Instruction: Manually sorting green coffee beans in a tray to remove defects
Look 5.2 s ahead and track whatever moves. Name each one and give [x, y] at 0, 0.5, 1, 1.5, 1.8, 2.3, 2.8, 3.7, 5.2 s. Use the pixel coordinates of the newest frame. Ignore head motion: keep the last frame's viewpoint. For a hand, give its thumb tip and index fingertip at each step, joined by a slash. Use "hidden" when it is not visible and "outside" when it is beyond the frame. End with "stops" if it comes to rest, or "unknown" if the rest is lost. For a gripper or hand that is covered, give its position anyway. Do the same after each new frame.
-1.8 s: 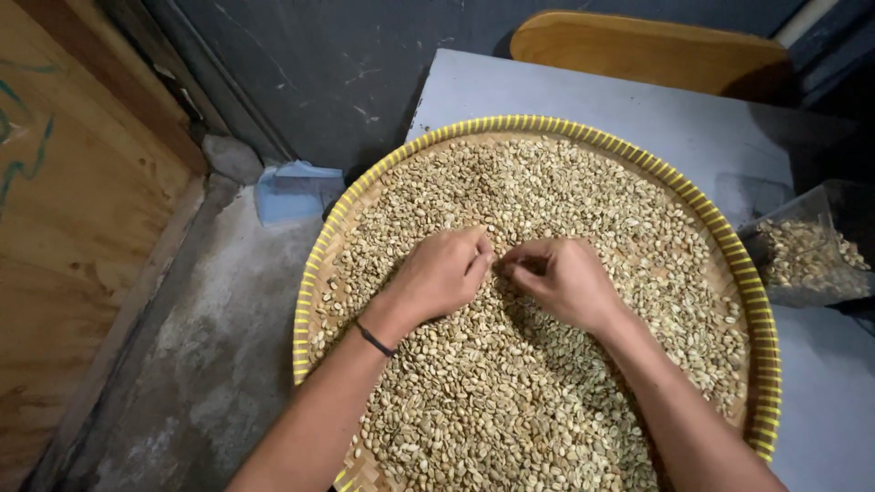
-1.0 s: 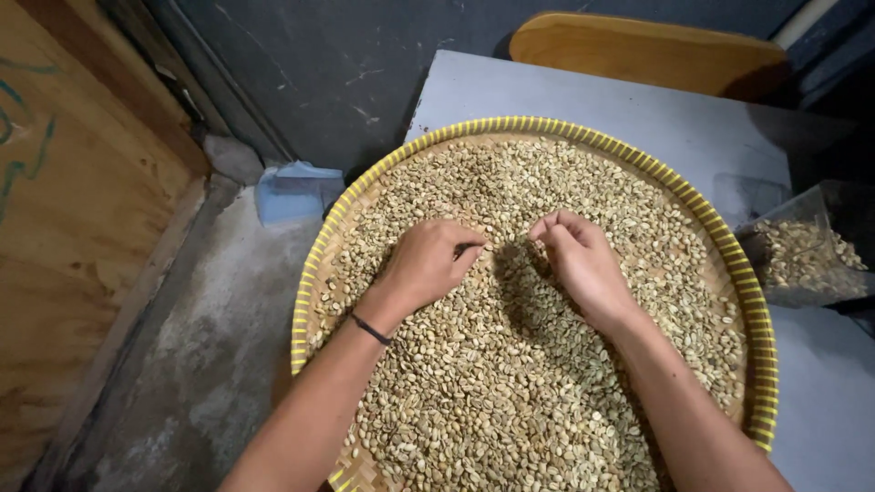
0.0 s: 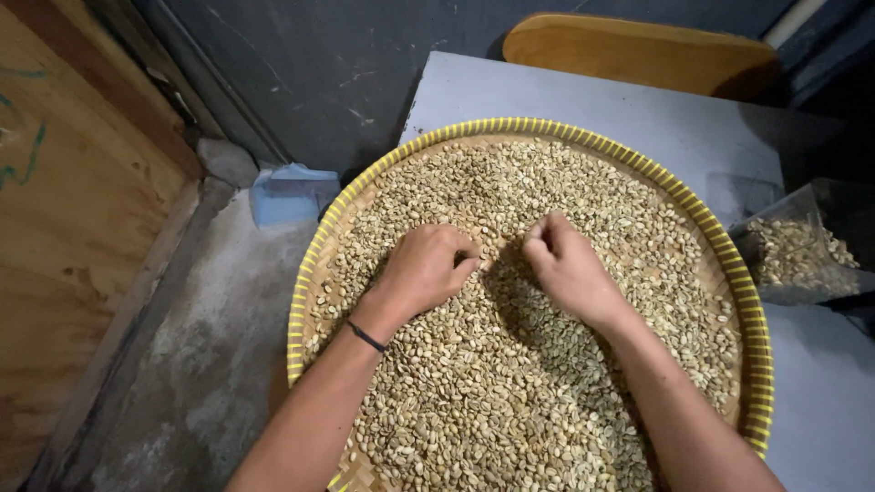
left hand: [470, 266]/[476, 268] [458, 236]/[461, 253] [437, 223]/[443, 239] [445, 272]/[451, 273] [459, 249]/[455, 262] [483, 274]/[486, 276] [491, 289]/[487, 292] [480, 253]/[484, 272] [504, 324]/[514, 321]
right hand: [528, 249]/[529, 251] [492, 266]/[482, 255] [463, 317]/[456, 301] [541, 278]/[531, 267] [507, 310]/[498, 304] [568, 252]/[560, 256] [531, 297]/[518, 297] [541, 299]/[530, 311] [544, 300]/[546, 293]

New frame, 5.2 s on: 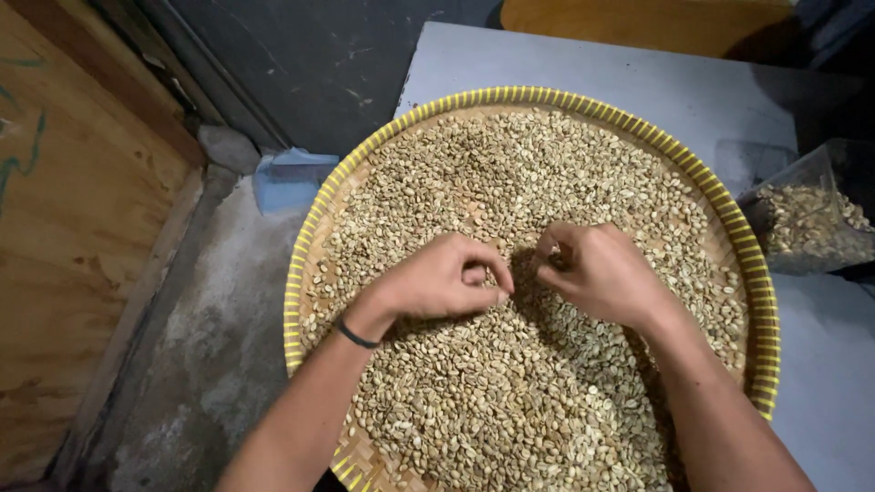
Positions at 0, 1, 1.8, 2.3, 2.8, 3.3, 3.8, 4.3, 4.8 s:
small handful of green coffee beans: hidden hidden [475, 278] [463, 282] hidden hidden hidden hidden [459, 256]
left hand: [494, 302]/[506, 299] [474, 248]/[487, 254] [488, 292]/[498, 284] [468, 299]/[488, 288] [472, 279]/[476, 280] [470, 255]/[474, 259] [472, 275]/[480, 279] [471, 280]/[469, 279] [479, 230]/[484, 249]
right hand: [537, 278]/[540, 270] [516, 318]/[503, 312] [522, 310]/[509, 300] [548, 280]/[535, 277] [521, 281]/[513, 282] [508, 292]/[502, 294] [557, 250]/[536, 262] [497, 304]/[486, 297] [576, 215]/[569, 232]

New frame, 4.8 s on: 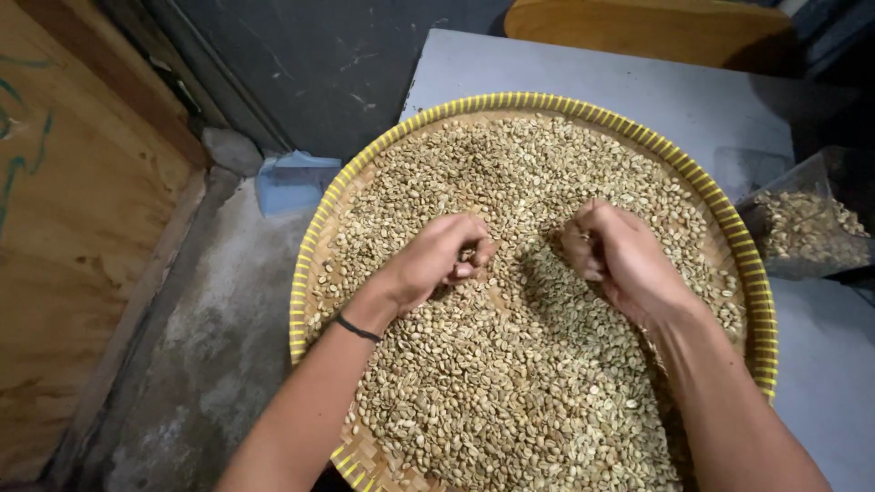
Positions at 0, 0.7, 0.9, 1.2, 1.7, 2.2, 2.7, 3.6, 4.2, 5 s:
small handful of green coffee beans: [465, 256] [491, 256] [486, 255] [479, 254] [468, 253] hidden hidden hidden hidden hidden
left hand: [485, 230]/[489, 249] [501, 272]/[510, 267] [510, 275]/[521, 274] [512, 279]/[516, 280] [489, 222]/[492, 239] [495, 274]/[496, 278] [483, 221]/[490, 238] [480, 249]/[479, 250] [466, 262]/[470, 265] [475, 268]/[472, 274]
right hand: [579, 217]/[572, 233] [561, 250]/[550, 254] [580, 235]/[571, 231] [558, 268]/[540, 273] [541, 274]/[529, 275] [558, 235]/[545, 243] [527, 278]/[517, 270] [524, 274]/[511, 264] [517, 285]/[505, 276] [528, 296]/[517, 294]

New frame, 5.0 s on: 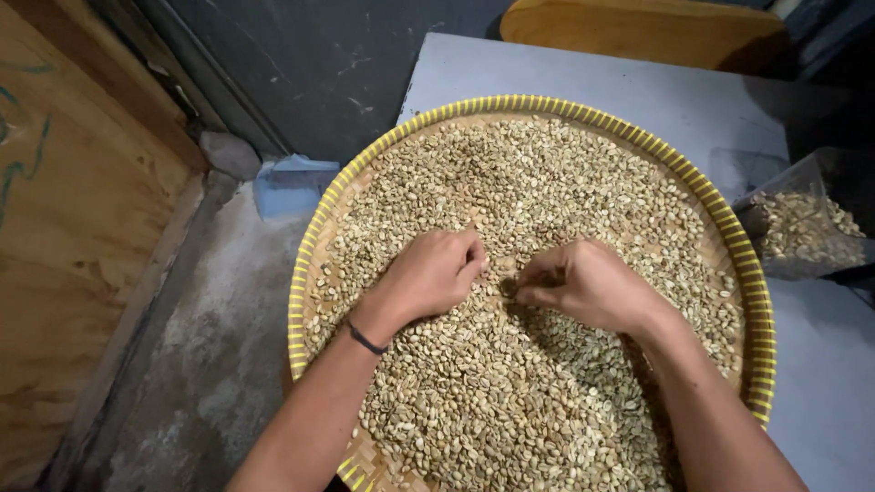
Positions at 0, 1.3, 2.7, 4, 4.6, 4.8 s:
left hand: [475, 270]/[472, 276] [490, 232]/[492, 244] [613, 288]/[580, 226] [514, 324]/[499, 252] [487, 301]/[456, 231] [490, 303]/[453, 231]
right hand: [529, 298]/[517, 296] [542, 251]/[547, 280] [510, 276]/[499, 266] [551, 266]/[586, 218] [474, 314]/[470, 252] [508, 357]/[488, 294]

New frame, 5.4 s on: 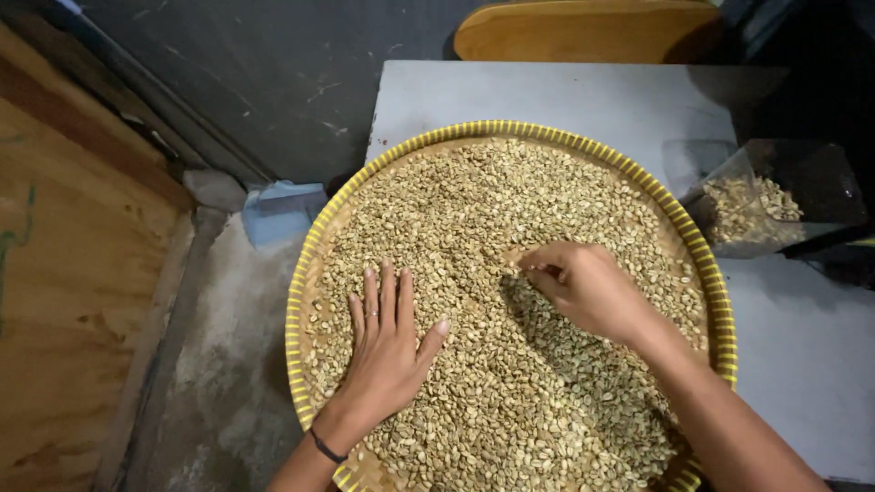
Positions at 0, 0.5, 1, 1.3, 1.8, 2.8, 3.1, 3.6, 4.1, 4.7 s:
left hand: [443, 322]/[405, 267] [441, 312]/[419, 260] [436, 302]/[418, 259] [435, 302]/[433, 250] [471, 267]/[480, 258] [460, 245]/[472, 242] [465, 263]/[477, 267] [470, 287]/[468, 289] [463, 276]/[476, 270] [467, 280]/[469, 282]
right hand: [533, 278]/[515, 266] [462, 300]/[459, 241] [560, 270]/[541, 250] [557, 279]/[552, 271] [518, 327]/[514, 327] [513, 292]/[512, 294] [528, 265]/[527, 260] [528, 267]/[519, 259] [505, 285]/[498, 284] [508, 295]/[493, 294]

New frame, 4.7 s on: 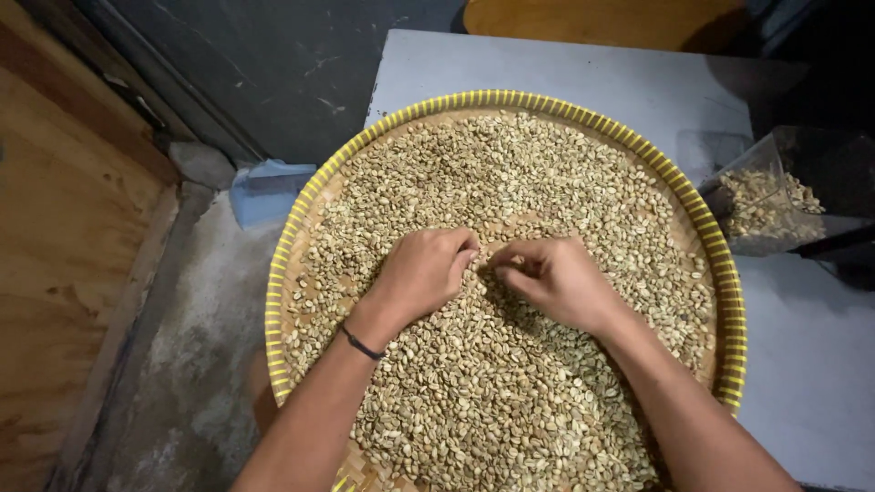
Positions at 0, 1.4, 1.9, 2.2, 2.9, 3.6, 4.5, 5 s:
small handful of green coffee beans: hidden [472, 291] [469, 271] [466, 275] [460, 284] [453, 275] stops
left hand: [468, 261]/[470, 264] [485, 307]/[498, 297] [475, 284]/[485, 281] [467, 281]/[473, 285] [468, 305]/[479, 290] [463, 292]/[476, 280] [468, 261]/[469, 276] [458, 285]/[466, 286]
right hand: [513, 279]/[495, 278] [543, 274]/[528, 263] [527, 299]/[514, 291] [511, 295]/[499, 276] [552, 249]/[542, 270] [513, 279]/[514, 272] [527, 280]/[520, 286] [525, 282]/[510, 283]

